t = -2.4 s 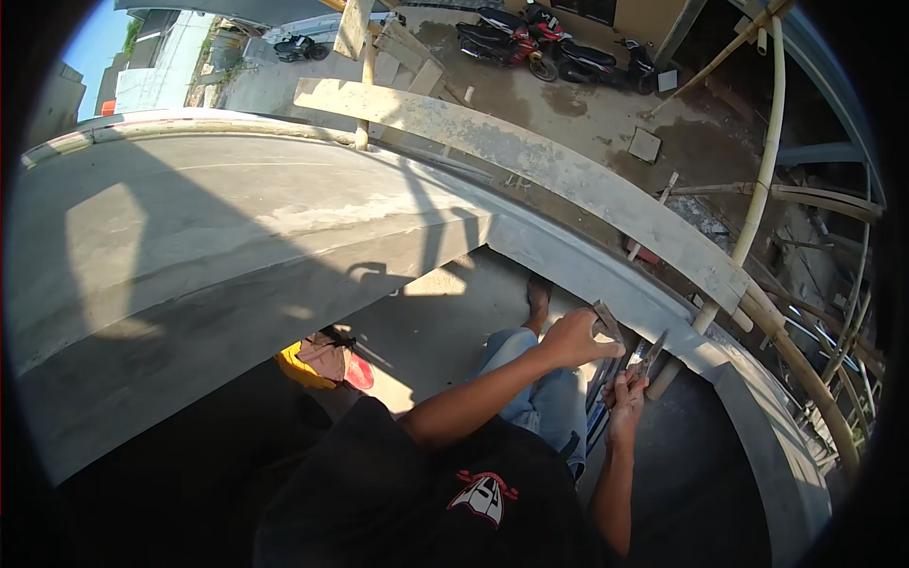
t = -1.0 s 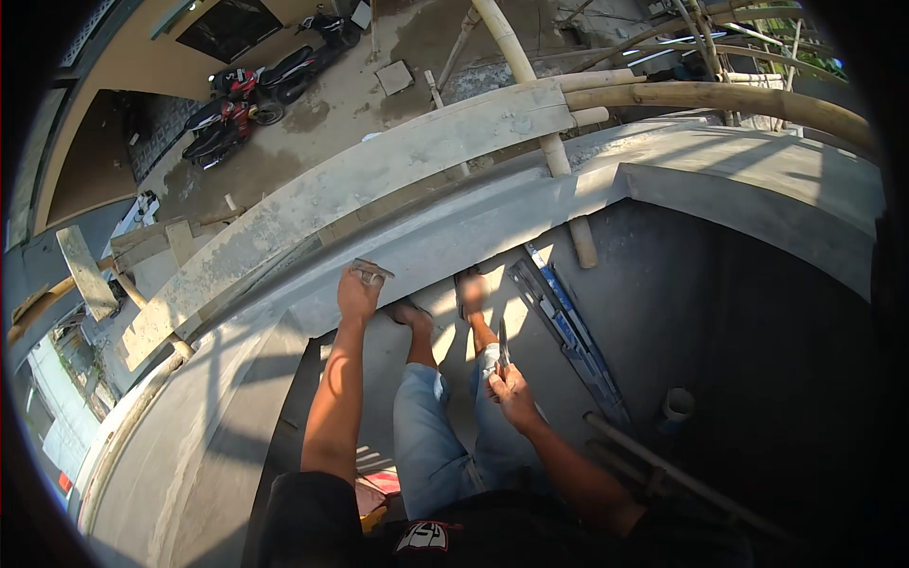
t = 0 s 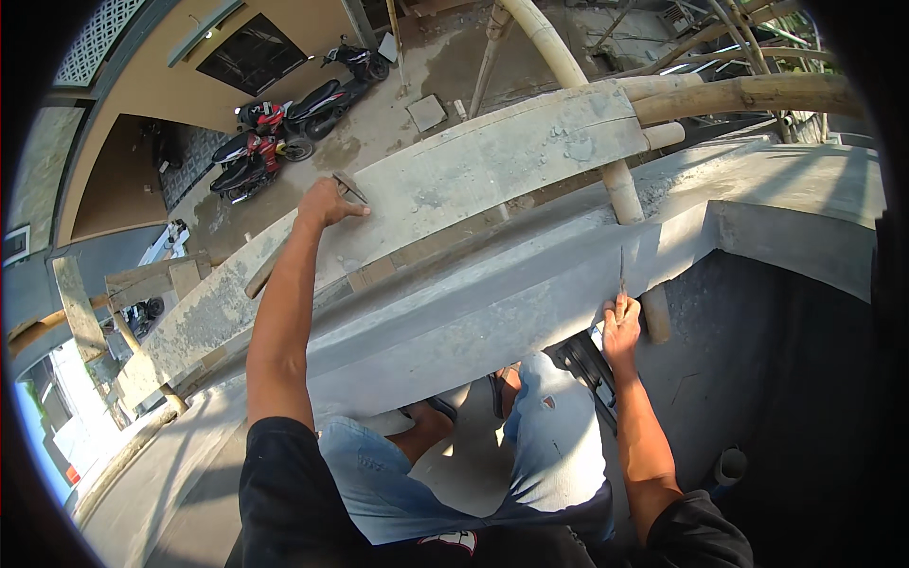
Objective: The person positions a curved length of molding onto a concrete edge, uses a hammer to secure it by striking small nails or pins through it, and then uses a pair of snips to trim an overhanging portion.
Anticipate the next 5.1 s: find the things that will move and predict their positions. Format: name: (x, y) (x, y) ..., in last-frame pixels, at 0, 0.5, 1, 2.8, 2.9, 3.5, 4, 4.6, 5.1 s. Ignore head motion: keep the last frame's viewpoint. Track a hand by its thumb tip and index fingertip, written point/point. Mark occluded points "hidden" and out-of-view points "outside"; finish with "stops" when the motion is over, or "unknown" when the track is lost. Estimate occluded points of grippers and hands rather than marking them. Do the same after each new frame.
wooden-handled hammer: (341, 193) (337, 177) (329, 176) (329, 181) (336, 182) (309, 242) (263, 296) (274, 329) (298, 265)
long cement-stained wooden plank: (391, 202) (382, 197) (386, 183) (382, 180) (394, 178) (372, 194) (372, 194) (313, 224) (275, 242)
left hand: (364, 212)/(342, 188) (358, 209)/(345, 181) (351, 205)/(338, 180) (347, 206)/(335, 187) (352, 206)/(339, 190) (343, 169)/(332, 185) (286, 232)/(274, 246) (279, 280)/(272, 289) (316, 277)/(274, 261)
right hand: (611, 303)/(621, 300) (605, 294)/(623, 295) (607, 293)/(610, 287) (600, 289)/(613, 292) (607, 291)/(620, 293) (618, 292)/(651, 286) (517, 184)/(541, 142) (389, 186)/(375, 140) (392, 187)/(381, 152)

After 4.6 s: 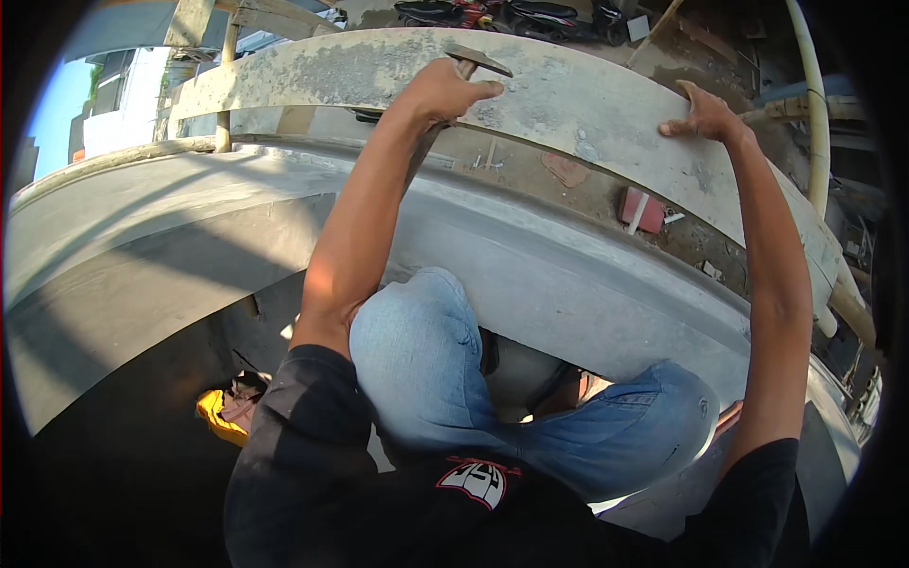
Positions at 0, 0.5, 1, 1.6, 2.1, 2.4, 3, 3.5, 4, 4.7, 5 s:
wooden-handled hammer: (432, 135) (516, 102) (441, 133) (445, 107) (426, 101) (422, 100) (408, 106) (399, 94) (491, 48) stops
long cement-stained wooden plank: (525, 88) (465, 70) (472, 72) (453, 70) (532, 101) (553, 110) (560, 109) (591, 136) (582, 118) (623, 125) (630, 128)
left hand: (499, 92)/(470, 96) (527, 130)/(489, 75) (530, 109)/(508, 34) (521, 89)/(513, 48) (520, 96)/(502, 47) (516, 93)/(501, 46) (507, 92)/(489, 51) (494, 84)/(490, 49) (500, 76)/(493, 48) (499, 68)/(501, 43) (499, 67)/(496, 46)
right hand: (664, 132)/(674, 85) (666, 136)/(676, 100) (669, 148)/(684, 104) (669, 154)/(687, 110) (664, 150)/(684, 108) (661, 147)/(684, 106) (654, 151)/(680, 111) (647, 146)/(672, 107) (633, 131)/(652, 89) (769, 215)/(796, 258) (786, 236)/(770, 246)

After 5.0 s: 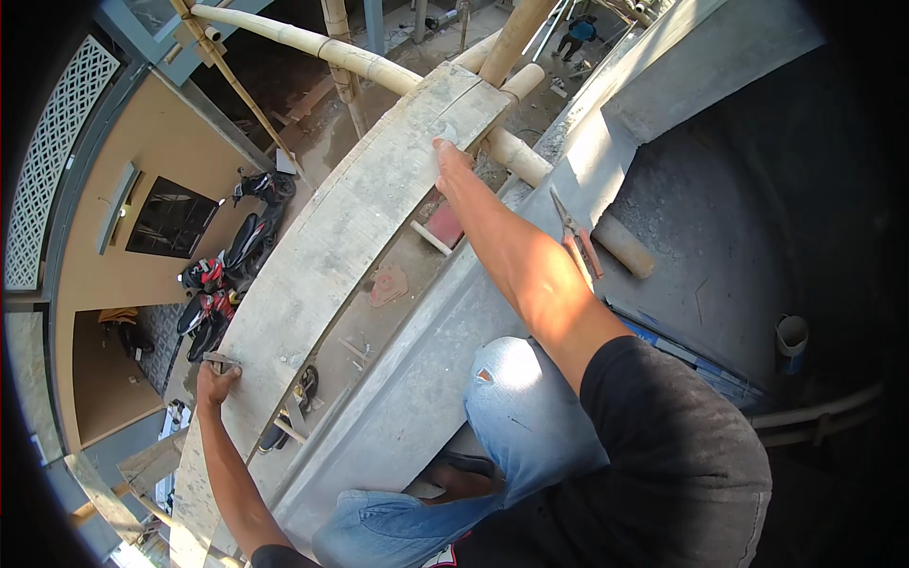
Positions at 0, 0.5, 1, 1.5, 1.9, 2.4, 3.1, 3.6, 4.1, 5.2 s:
wooden-handled hammer: (219, 365) (218, 361) (224, 361) (255, 335) (314, 244) (288, 189) (289, 202) (303, 194) (273, 238) (357, 192)
long cement-stained wooden plank: (310, 281) (300, 297) (298, 302) (251, 375) (251, 375) (228, 406) (226, 415) (214, 386) (285, 310) (300, 294)
left hand: (237, 370)/(224, 361) (238, 368)/(221, 359) (243, 365)/(231, 361) (182, 297)/(199, 297) (282, 299)/(269, 290) (269, 339)/(243, 337) (268, 345)/(225, 341) (259, 344)/(217, 344) (257, 372)/(217, 369) (315, 376)/(269, 319)
right hand: (429, 135)/(444, 150) (443, 141)/(456, 151) (454, 143)/(460, 146) (320, 285)/(321, 245) (327, 271)/(333, 256) (300, 204)/(302, 190) (308, 222)/(313, 203) (314, 224)/(314, 201) (301, 256)/(303, 228) (329, 182)/(351, 170)

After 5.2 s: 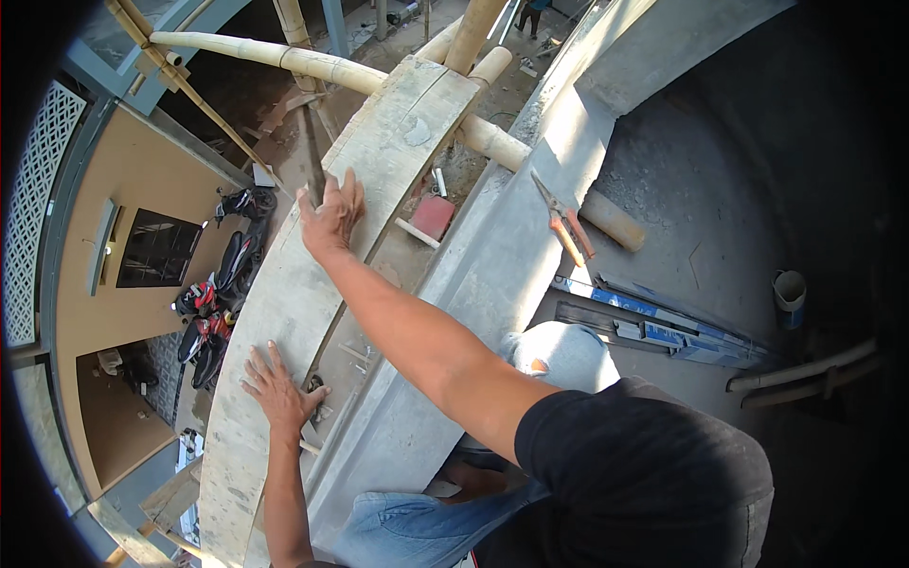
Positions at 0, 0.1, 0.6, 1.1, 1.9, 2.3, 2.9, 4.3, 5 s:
wooden-handled hammer: (335, 199) (388, 161) (407, 214) (389, 207) (393, 212) (404, 194) (395, 209) (415, 223) (418, 204)
long cement-stained wooden plank: (291, 312) (300, 296) (298, 284) (294, 279) (293, 271) (310, 254) (301, 267) (310, 284) (293, 307)
left hand: (319, 391)/(265, 341) (321, 387)/(276, 337) (296, 389)/(258, 337) (279, 394)/(246, 335) (276, 397)/(243, 335) (271, 398)/(242, 334) (275, 399)/(243, 336) (307, 392)/(263, 343) (273, 363)/(228, 330)
right hand: (305, 193)/(326, 177) (350, 174)/(375, 168) (401, 193)/(398, 207) (393, 181)/(379, 206) (391, 186)/(382, 211) (380, 184)/(376, 204) (384, 188)/(375, 213) (398, 206)/(387, 223) (395, 198)/(428, 210)

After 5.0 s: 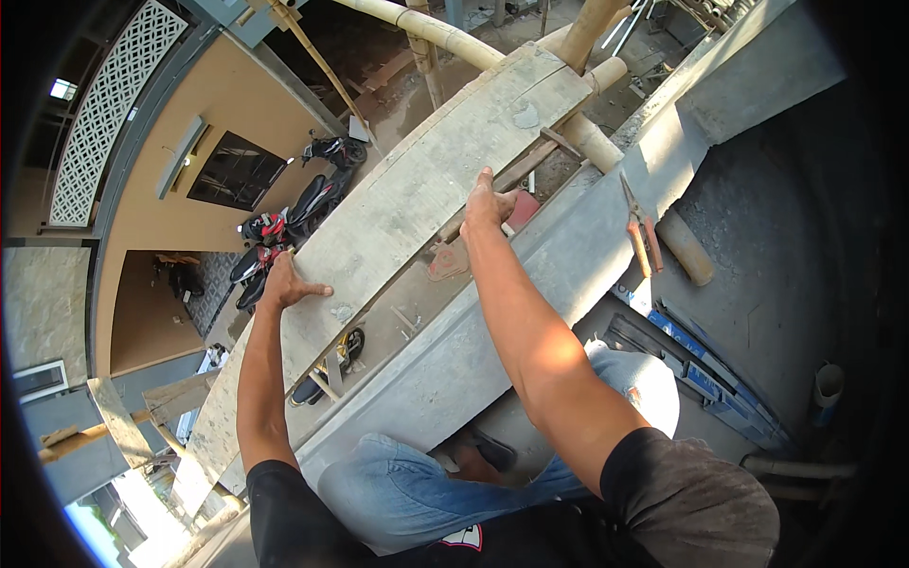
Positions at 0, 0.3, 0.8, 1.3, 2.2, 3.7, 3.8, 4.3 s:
wooden-handled hammer: (508, 180) (493, 123) (382, 154) (374, 160) (354, 97) hidden hidden (517, 57)
long cement-stained wooden plank: (366, 241) (362, 254) (351, 261) (359, 258) (345, 282) (344, 284) (353, 272) (375, 238)
left hand: (329, 292)/(295, 252) (335, 301)/(291, 272) (336, 303)/(291, 277) (339, 307)/(295, 284) (342, 299)/(302, 272) (338, 301)/(303, 272) (335, 299)/(299, 269) (335, 286)/(311, 257)
right hand: (488, 168)/(516, 190) (465, 131)/(497, 127) (398, 174)/(400, 151) (400, 185)/(401, 157) (380, 112)/(376, 82) (380, 61)/(372, 43) (396, 60)/(391, 44) (504, 78)/(508, 57)

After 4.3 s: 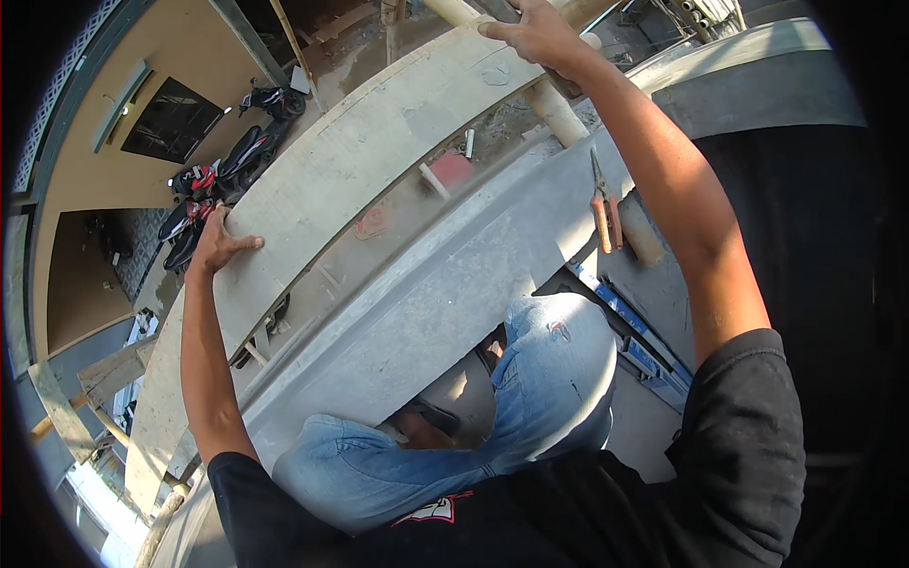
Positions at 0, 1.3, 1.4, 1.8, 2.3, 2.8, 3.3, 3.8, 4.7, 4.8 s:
wooden-handled hammer: (504, 14) (640, 158) (639, 170) stops
long cement-stained wooden plank: (305, 192) (344, 146) (349, 141) (363, 139) (354, 131) (350, 135) (348, 150) (239, 288) (321, 189) (312, 194)
left hand: (261, 246)/(235, 214) (296, 267)/(294, 182) (294, 269)/(295, 182) (284, 263)/(288, 175) (267, 263)/(278, 174) (268, 268)/(278, 177) (296, 272)/(294, 185) (331, 272)/(306, 185) (286, 214)/(250, 203) (278, 218)/(244, 209)
right hand: (484, 32)/(491, 12) (629, 165)/(655, 159) (624, 152)/(657, 142) (486, 82)/(504, 106) (451, 61)/(483, 100) (450, 70)/(475, 103) (468, 76)/(469, 90) (486, 79)/(473, 88) (490, 76)/(470, 83) (482, 82)/(465, 90)

